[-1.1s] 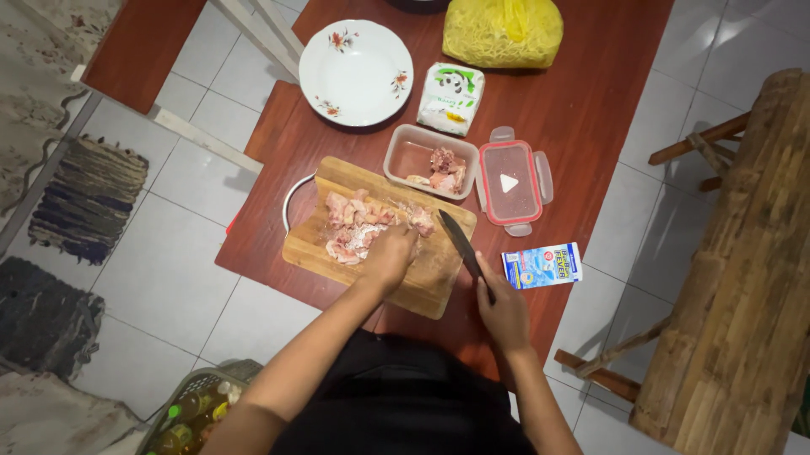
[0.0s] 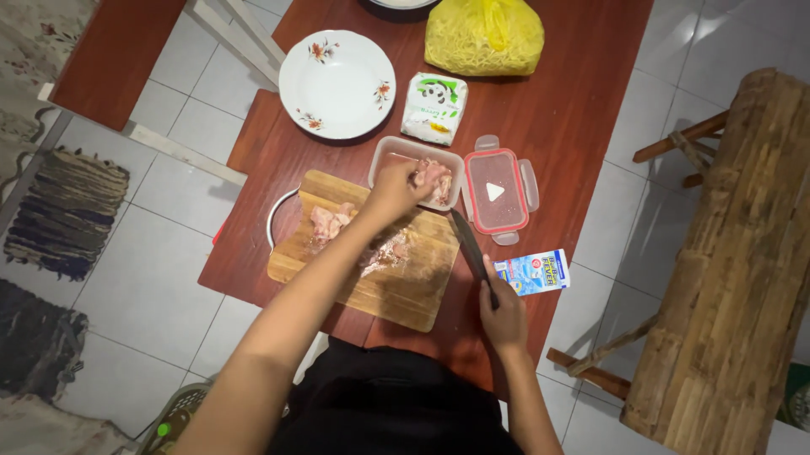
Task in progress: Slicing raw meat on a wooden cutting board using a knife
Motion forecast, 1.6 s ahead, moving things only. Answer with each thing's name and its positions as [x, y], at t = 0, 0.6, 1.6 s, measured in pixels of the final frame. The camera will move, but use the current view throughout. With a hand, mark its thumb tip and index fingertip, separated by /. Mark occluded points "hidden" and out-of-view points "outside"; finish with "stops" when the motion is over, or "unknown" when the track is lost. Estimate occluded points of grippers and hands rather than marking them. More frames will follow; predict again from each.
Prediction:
left hand: [434, 184]/[422, 179] [398, 197]/[400, 194] [405, 183]/[401, 178]

